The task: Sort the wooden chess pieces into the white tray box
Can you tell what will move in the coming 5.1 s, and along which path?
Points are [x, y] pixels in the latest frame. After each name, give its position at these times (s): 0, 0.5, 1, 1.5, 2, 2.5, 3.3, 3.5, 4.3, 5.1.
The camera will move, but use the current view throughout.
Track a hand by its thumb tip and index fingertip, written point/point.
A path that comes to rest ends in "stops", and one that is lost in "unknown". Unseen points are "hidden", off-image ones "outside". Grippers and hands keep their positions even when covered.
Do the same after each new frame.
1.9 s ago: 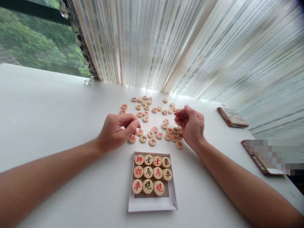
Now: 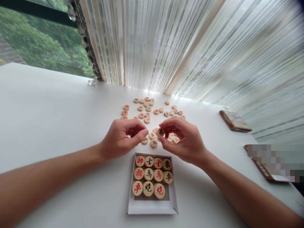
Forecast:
wooden chess piece with black 卒 character: [161, 132] [155, 139] [153, 139] [154, 137] [154, 138] [154, 137] [153, 134] [154, 134] [154, 141] [155, 139]
left hand: [148, 131]/[145, 137] [153, 141]/[151, 146] [152, 141]/[153, 143] [155, 140]/[156, 139] [154, 139]/[156, 138] [155, 140]/[157, 139] [157, 139]/[155, 131] [157, 140]/[156, 131] [156, 145]/[155, 141] [155, 145]/[158, 138]
right hand: [158, 138]/[159, 130] [154, 147]/[157, 137] [154, 142]/[153, 140] [152, 142]/[154, 138] [155, 140]/[153, 136] [153, 144]/[155, 137] [156, 134]/[154, 130] [154, 140]/[153, 131] [151, 143]/[154, 140] [150, 149]/[155, 140]

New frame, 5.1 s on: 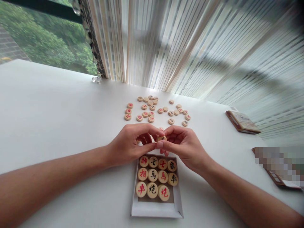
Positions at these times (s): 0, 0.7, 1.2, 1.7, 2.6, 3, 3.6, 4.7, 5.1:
wooden chess piece with black 卒 character: [161, 140] [159, 137] [160, 135] [160, 133] [158, 142] [160, 139] [161, 142] [162, 150] [172, 158]
left hand: [161, 145]/[163, 139] [161, 142]/[160, 135] [159, 138]/[158, 133] [160, 141]/[160, 130] [159, 147]/[164, 142] [160, 145]/[162, 136] [160, 146]/[162, 140] [158, 150]/[162, 150] [154, 145]/[162, 143]
right hand: [156, 150]/[160, 141] [160, 141]/[156, 138] [161, 141]/[159, 134] [159, 141]/[159, 132] [153, 147]/[161, 150] [160, 139]/[161, 147] [155, 145]/[162, 152] [161, 160]/[157, 152] [170, 167]/[172, 160]

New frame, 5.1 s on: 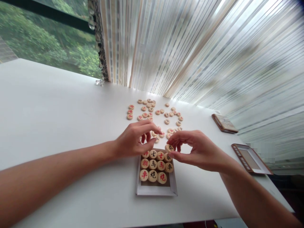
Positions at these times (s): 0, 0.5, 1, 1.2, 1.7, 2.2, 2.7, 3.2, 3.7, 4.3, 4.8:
wooden chess piece with black 卒 character: [170, 148] [178, 178] [172, 182] [170, 182] [169, 183] [169, 180] stops
left hand: [155, 139]/[161, 137] [153, 137]/[160, 136] [153, 137]/[160, 136] [153, 138]/[161, 137] [152, 138]/[161, 137] [152, 138]/[160, 137] [152, 138]/[160, 138] [152, 137]/[161, 138] [148, 129]/[154, 130] [145, 125]/[151, 126] [144, 126]/[150, 126]
right hand: [168, 155]/[169, 150] [177, 184]/[178, 178] [173, 187]/[172, 182] [173, 188]/[173, 183] [169, 186]/[172, 187] [173, 184]/[170, 187] [174, 183]/[170, 185] [180, 172]/[182, 176] [183, 117]/[182, 121] [187, 119]/[185, 123] [186, 124]/[181, 124]

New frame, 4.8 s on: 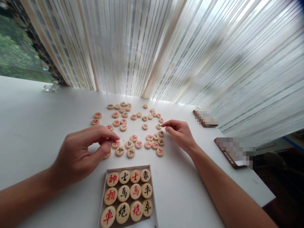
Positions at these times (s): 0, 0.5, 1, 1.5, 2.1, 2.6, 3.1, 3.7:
wooden chess piece with black 卒 character: [161, 134] [161, 134] [161, 134] [161, 134] [164, 134] [154, 138] [137, 152] [130, 147]
left hand: [109, 141]/[117, 141] [110, 141]/[117, 141] [110, 142]/[117, 142] [110, 142]/[117, 143] [110, 142]/[117, 143] [112, 144]/[118, 145] [133, 153]/[136, 149] [130, 147]/[134, 146]
right hand: [167, 128]/[161, 128] [158, 136]/[155, 131] [168, 130]/[162, 129] [166, 133]/[162, 130] [163, 138]/[164, 134] [152, 140]/[152, 134] [137, 155]/[137, 148] [129, 148]/[131, 144]

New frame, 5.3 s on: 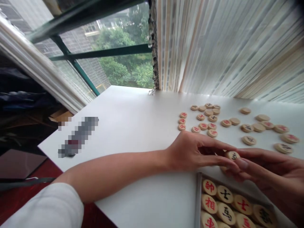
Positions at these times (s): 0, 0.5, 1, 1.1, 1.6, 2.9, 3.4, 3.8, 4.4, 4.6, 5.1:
wooden chess piece with black 卒 character: [232, 156] [234, 157] [236, 152] [237, 154] [236, 149] [245, 158] [241, 160] [241, 154] [239, 151] stops
left hand: [244, 174]/[240, 150] [243, 170]/[245, 152] [238, 157]/[241, 153] [237, 157]/[242, 153] [235, 157]/[243, 145] [235, 163]/[254, 157] [239, 168]/[251, 159] [237, 160]/[246, 150] [237, 155]/[241, 146] [238, 156]/[239, 144] [240, 155]/[241, 146]

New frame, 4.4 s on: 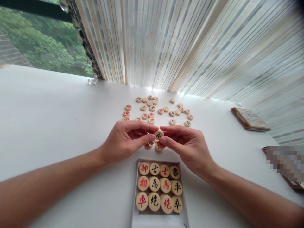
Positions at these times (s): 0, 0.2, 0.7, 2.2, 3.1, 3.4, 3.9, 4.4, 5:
wooden chess piece with black 卒 character: [159, 135] [159, 134] [159, 133] [160, 135] [158, 145] [160, 143] [160, 146] [161, 147] [161, 143]
left hand: [158, 139]/[160, 131] [158, 139]/[160, 129] [159, 138]/[161, 130] [158, 142]/[163, 133] [160, 152]/[164, 144] [161, 149]/[162, 141] [160, 150]/[164, 144] [161, 152]/[164, 143] [159, 147]/[164, 141]
right hand: [159, 142]/[160, 131] [160, 141]/[159, 128] [159, 143]/[157, 129] [160, 140]/[155, 136] [154, 148]/[161, 155] [156, 147]/[159, 154] [153, 151]/[161, 157] [157, 146]/[162, 160] [161, 149]/[155, 146]

